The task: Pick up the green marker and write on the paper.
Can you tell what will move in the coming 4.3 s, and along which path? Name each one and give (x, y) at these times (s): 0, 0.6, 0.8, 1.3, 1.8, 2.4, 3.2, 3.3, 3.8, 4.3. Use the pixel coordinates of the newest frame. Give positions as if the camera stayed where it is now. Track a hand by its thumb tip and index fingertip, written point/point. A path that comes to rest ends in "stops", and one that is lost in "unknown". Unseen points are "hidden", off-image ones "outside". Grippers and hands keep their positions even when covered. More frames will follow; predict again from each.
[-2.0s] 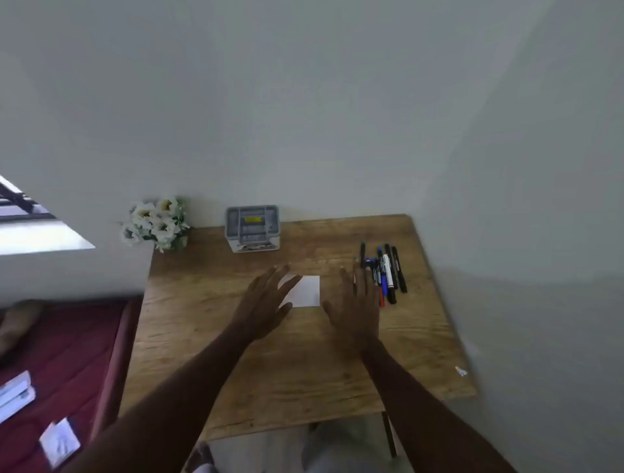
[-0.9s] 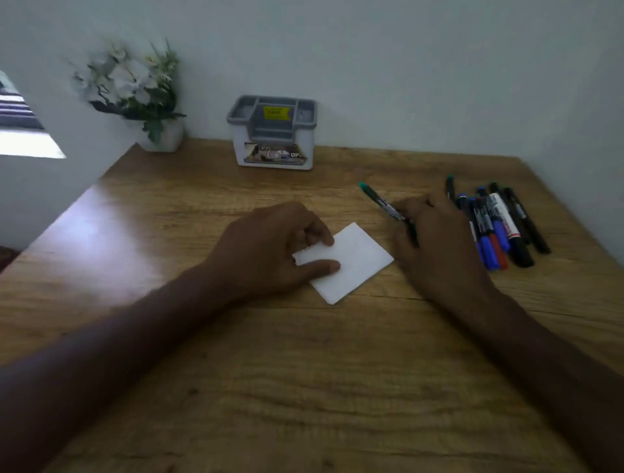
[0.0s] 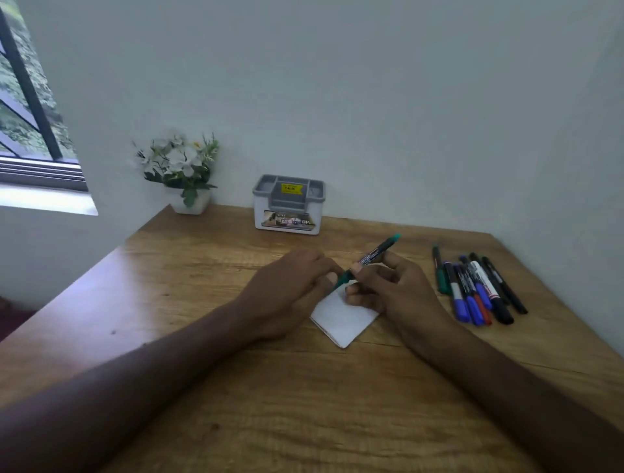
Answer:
folded white paper: (344, 318) (344, 318) (344, 318) (344, 321) (334, 331) (330, 338) stops
green marker with black barrel: (371, 257) (368, 251) (369, 252) (407, 242) (371, 280) (350, 291) (353, 291) (356, 291) stops
green marker cap: (342, 279) (320, 283) (313, 284) (294, 287) (284, 285) stops
left hand: (333, 275)/(342, 275) (343, 270)/(344, 277) (343, 269)/(347, 270) (323, 312)/(338, 286) (307, 314)/(331, 284) stops
right hand: (355, 265)/(352, 264) (352, 259)/(344, 261) (350, 258)/(341, 258) (400, 238)/(395, 240) (332, 296)/(330, 294) (317, 309)/(312, 307) (320, 307)/(318, 307) (321, 307)/(320, 307) stops

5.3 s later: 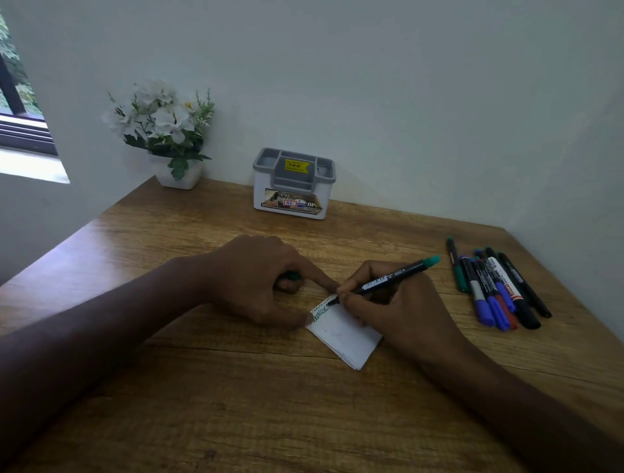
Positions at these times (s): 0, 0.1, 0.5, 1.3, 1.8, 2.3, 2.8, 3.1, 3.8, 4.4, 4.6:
folded white paper: (345, 334) (346, 333) (346, 333) (351, 327) (348, 330) (349, 329) (355, 315) stops
green marker with black barrel: (384, 281) (387, 279) (388, 278) (399, 269) (385, 272) (390, 269) (456, 244) (423, 258) (395, 256) (376, 258) (376, 261)
green marker cap: (291, 276) (290, 276) (290, 276) (293, 274) (293, 275) (292, 275) (293, 261) (311, 242) (320, 248) (335, 256) (337, 258)
left hand: (316, 311)/(345, 274) (316, 313)/(346, 277) (315, 314)/(346, 277) (313, 316)/(339, 280) (314, 317)/(334, 287) (313, 318)/(334, 289) (316, 283)/(330, 272) (307, 246)/(339, 226) (327, 258)/(345, 227) (331, 259)/(332, 251) (334, 263)/(335, 256)
right hand: (343, 295)/(343, 294) (344, 294)/(344, 294) (346, 292)/(345, 292) (357, 288)/(356, 282) (348, 288)/(348, 286) (353, 285)/(355, 283) (411, 241)/(409, 236) (400, 257)/(380, 248) (385, 255)/(378, 250) (358, 259)/(359, 251) (354, 261)/(355, 253)

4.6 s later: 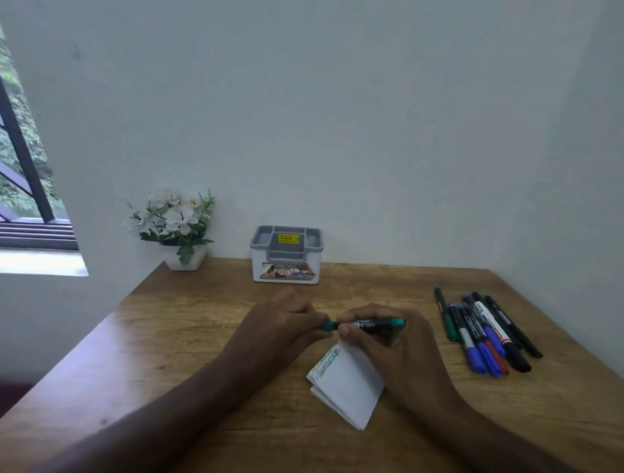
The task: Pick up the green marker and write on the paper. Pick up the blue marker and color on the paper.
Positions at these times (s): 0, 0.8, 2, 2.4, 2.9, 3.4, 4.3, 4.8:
green marker with black barrel: (363, 324) (261, 202) (261, 241) stops
green marker with black barrel: (446, 314) (446, 314) (428, 303) (428, 276) (368, 307) (368, 307) (386, 330) (386, 333)
green marker cap: (329, 325) (268, 231) hidden hidden hidden hidden hidden hidden
green marker cap: (451, 330) (451, 330) hidden (413, 310) hidden hidden (311, 341) (309, 341)
left hand: (326, 330)/(328, 321) (268, 213)/(261, 219) (318, 330)/(312, 311) (322, 303)/(331, 295) (341, 320)/(349, 322) (342, 316)/(345, 316) (337, 385)/(346, 333) (337, 385)/(347, 333)
right hand: (342, 327)/(342, 319) (356, 327)/(366, 300) (437, 310)/(430, 315) (413, 296)/(407, 284) (356, 317)/(353, 305) (355, 317)/(342, 310) (350, 350)/(346, 344) (350, 348)/(348, 349)

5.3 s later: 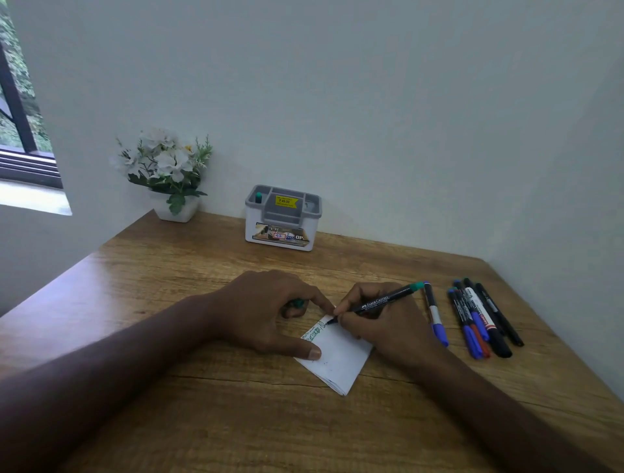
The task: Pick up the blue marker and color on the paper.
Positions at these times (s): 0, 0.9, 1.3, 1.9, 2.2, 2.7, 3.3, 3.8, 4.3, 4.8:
green marker with black barrel: (376, 303) (377, 302) (378, 301) (383, 299) (379, 300) (379, 299) (383, 297) (382, 297) (385, 296) (417, 284)
green marker cap: (296, 303) (297, 303) (296, 304) (297, 303) (298, 304) (298, 304) (299, 305) (299, 303) (299, 303) (303, 264)
left hand: (320, 349)/(337, 302) (320, 351)/(333, 309) (319, 349)/(333, 308) (320, 349)/(328, 310) (320, 351)/(329, 310) (321, 351)/(327, 311) (321, 351)/(324, 313) (322, 351)/(326, 313) (322, 352)/(327, 313) (304, 272)/(317, 267)
right hand: (338, 314)/(337, 313) (341, 311)/(339, 311) (343, 311)/(342, 310) (345, 308)/(345, 309) (344, 310)/(343, 309) (345, 307)/(344, 308) (348, 304)/(347, 303) (347, 304)/(348, 302) (349, 301)/(349, 300) (390, 281)/(373, 274)

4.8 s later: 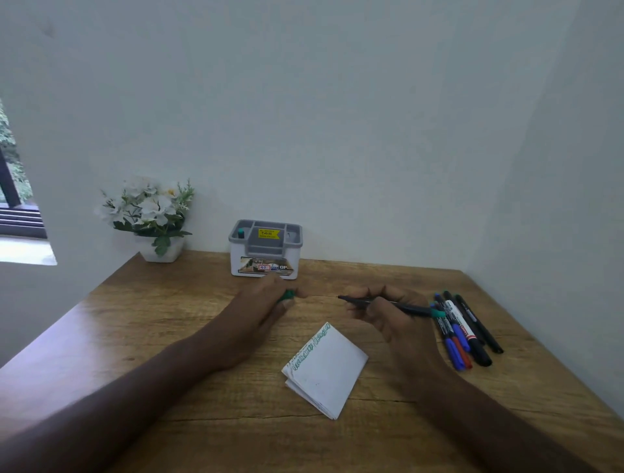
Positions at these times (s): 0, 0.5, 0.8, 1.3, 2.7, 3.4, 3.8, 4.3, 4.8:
green marker with black barrel: (392, 305) (365, 308) (352, 310) (337, 307) (294, 217) (287, 235) stops
blue permanent marker: (418, 331) (418, 331) (418, 331) (418, 331) (418, 331) (393, 316) (361, 289) (347, 290) (345, 293)
green marker cap: (288, 295) (292, 305) (293, 309) (300, 311) hidden hidden hidden hidden hidden
blue marker cap: (425, 350) (425, 350) (425, 350) (425, 350) (425, 350) (365, 326) (325, 310) (306, 318) (288, 325)
left hand: (289, 302)/(301, 296) (296, 315)/(307, 296) (299, 319)/(307, 299) (305, 316)/(314, 298) (303, 229)/(290, 236) (306, 310)/(305, 303) (329, 317)/(340, 298) (324, 309)/(336, 299) (331, 314)/(338, 311)
right hand: (370, 303)/(352, 299) (358, 306)/(347, 301) (347, 309)/(342, 302) (327, 313)/(336, 307) (334, 306)/(335, 295) (396, 315)/(397, 315) (349, 297)/(351, 294) (326, 303)/(327, 293) (339, 298)/(331, 292)

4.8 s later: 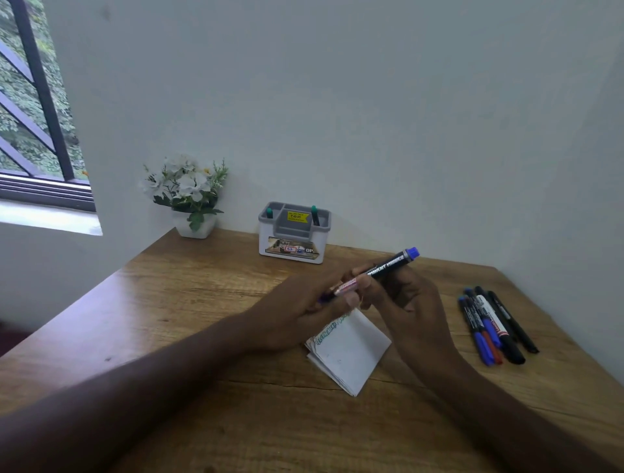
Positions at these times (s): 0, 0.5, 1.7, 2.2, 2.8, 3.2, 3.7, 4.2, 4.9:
folded white paper: (349, 351) (346, 357) stops
blue permanent marker: (371, 274) (379, 298) (360, 319) (360, 318) (363, 316) (363, 315) (364, 313) (367, 313) (368, 311)
blue marker cap: (312, 302) (295, 308) stops
left hand: (356, 293)/(364, 291) (324, 336)/(342, 317) (319, 336)/(341, 312) stops
right hand: (366, 277)/(357, 271) (355, 318)/(353, 309) (339, 336)/(335, 334) (339, 335)/(338, 332) (342, 331)/(339, 329) (341, 330)/(340, 329) (342, 329)/(341, 328) (344, 326)/(345, 326) (345, 326)/(346, 325)

